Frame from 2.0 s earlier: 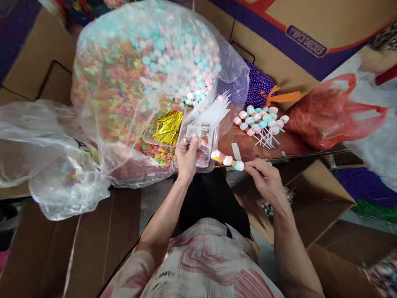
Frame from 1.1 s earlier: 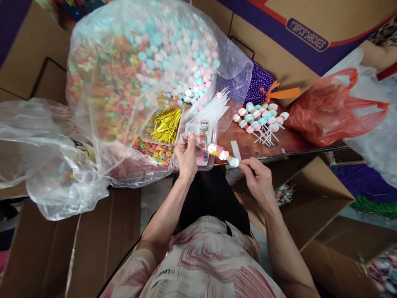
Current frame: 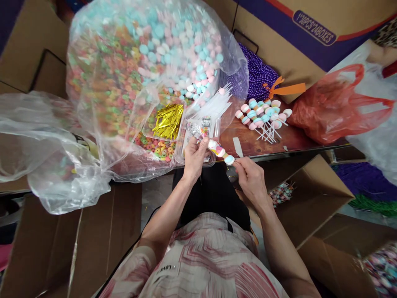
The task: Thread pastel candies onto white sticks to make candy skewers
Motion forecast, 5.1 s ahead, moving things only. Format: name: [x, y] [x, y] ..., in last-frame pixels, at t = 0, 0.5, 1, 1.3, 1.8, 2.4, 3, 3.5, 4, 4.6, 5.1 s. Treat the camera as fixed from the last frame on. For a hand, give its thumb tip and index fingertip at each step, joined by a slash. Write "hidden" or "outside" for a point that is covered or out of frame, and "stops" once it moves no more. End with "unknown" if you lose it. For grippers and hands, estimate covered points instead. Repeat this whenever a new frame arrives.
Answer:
pastel candy skewer: [221, 152] [216, 149] [213, 147] [210, 147] [208, 145] [205, 143] [205, 143] [202, 144] [202, 144] [205, 144] [205, 142]
clear printed candy wrapper: [208, 142] [208, 139] [205, 138] [203, 139] [202, 138] [201, 137] [202, 137] [198, 137] [197, 137] [200, 138] [201, 136]
left hand: [211, 133]/[207, 137] [217, 140]/[215, 141] [216, 137]/[216, 143] [207, 134]/[208, 141] [209, 135]/[210, 140] [209, 133]/[210, 140] [213, 137]/[211, 142] [208, 132]/[206, 142] [204, 133]/[204, 139] [213, 138]/[207, 137] [216, 137]/[212, 143]
right hand: [234, 162]/[231, 169] [228, 161]/[226, 169] [224, 161]/[222, 167] [220, 162]/[221, 170] [214, 159]/[213, 166] [212, 157]/[209, 160] [212, 162]/[205, 162] [210, 164]/[204, 157] [211, 163]/[209, 154] [216, 162]/[210, 153] [215, 157]/[211, 153]

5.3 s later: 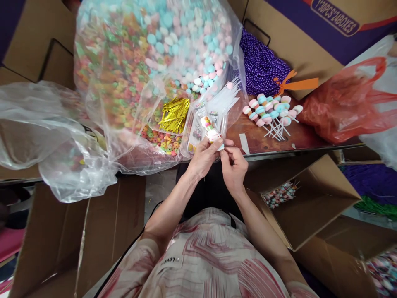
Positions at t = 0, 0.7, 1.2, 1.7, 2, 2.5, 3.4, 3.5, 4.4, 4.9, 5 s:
pastel candy skewer: [214, 136] [210, 140] [210, 139] [209, 141] [210, 141] [208, 141] [211, 133] [212, 129] [212, 122] stops
clear printed candy wrapper: [210, 130] [207, 136] [206, 135] [205, 137] [207, 137] [206, 137] [210, 132] [211, 128] [212, 122] stops
left hand: [227, 137]/[224, 139] [211, 117]/[211, 131] [212, 126]/[215, 138] [203, 122]/[209, 134] [203, 123]/[211, 133] [202, 124]/[210, 132] [224, 136]/[221, 141] [224, 138]/[221, 143] [219, 134]/[221, 140] [213, 136]/[213, 140] [214, 140]/[213, 148]
right hand: [222, 151]/[219, 153] [221, 153]/[221, 161] [218, 153]/[213, 156] [218, 154]/[217, 155] [219, 156]/[215, 155] [218, 156]/[213, 148] [221, 149]/[218, 156] stops

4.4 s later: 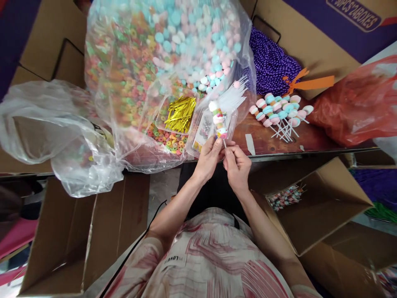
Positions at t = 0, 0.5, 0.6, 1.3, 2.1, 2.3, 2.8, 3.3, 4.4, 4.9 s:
pastel candy skewer: [219, 123] [221, 123] [221, 122] [206, 128] [182, 124] [145, 125] [147, 118] [196, 124] [227, 133] [222, 130]
clear printed candy wrapper: [219, 123] [221, 123] [221, 122] [206, 128] [181, 123] [144, 124] [146, 116] [196, 122] [228, 131] [222, 128]
gold twist tie: hidden hidden hidden hidden hidden hidden [183, 117] [188, 141] [217, 149] [221, 151]
left hand: [226, 135]/[227, 140] [219, 137]/[219, 140] [221, 140]/[219, 148] [216, 135]/[216, 139] unknown
right hand: [226, 148]/[223, 157] [227, 148]/[223, 157] [228, 147]/[224, 157] [218, 154]/[215, 159] [193, 139]/[199, 157] [176, 139]/[185, 149] [185, 112]/[183, 116] [190, 142]/[198, 147] [218, 147]/[220, 146] [226, 149]/[224, 150]

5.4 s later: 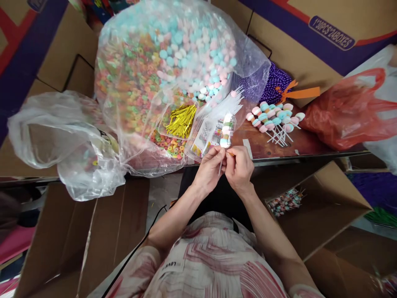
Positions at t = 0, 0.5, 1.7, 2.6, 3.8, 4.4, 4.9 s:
pastel candy skewer: [226, 134] [240, 150] hidden hidden hidden hidden hidden
clear printed candy wrapper: [227, 132] [240, 148] hidden hidden hidden hidden hidden
gold twist tie: [224, 151] [241, 156] hidden hidden hidden hidden hidden
clear printed candy wrapper: hidden hidden [215, 140] [227, 151] [223, 135] [221, 135] [229, 143]
pastel candy skewer: hidden hidden hidden hidden [269, 126] [253, 146] [243, 151]
left hand: [229, 147]/[223, 153] [241, 150]/[239, 164] [211, 128]/[212, 137] [227, 138]/[221, 147] [210, 125]/[208, 135] [209, 126]/[208, 135] [217, 128]/[212, 137]
right hand: [229, 154]/[223, 155] [246, 156]/[242, 159] [243, 160]/[240, 159] [236, 146]/[234, 162] [269, 132]/[266, 133] [268, 158]/[266, 162] [259, 161]/[256, 165]

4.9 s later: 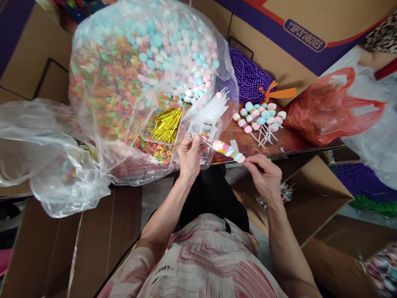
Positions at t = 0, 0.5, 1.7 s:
clear printed candy wrapper: [214, 145] [211, 147] [204, 140]
pastel candy skewer: [230, 151] [224, 154] [205, 141]
left hand: [201, 131]/[198, 140] [197, 130]/[195, 140] [212, 144]/[214, 146]
right hand: [245, 161]/[243, 165] [240, 164]/[237, 167] [217, 165]/[217, 172]

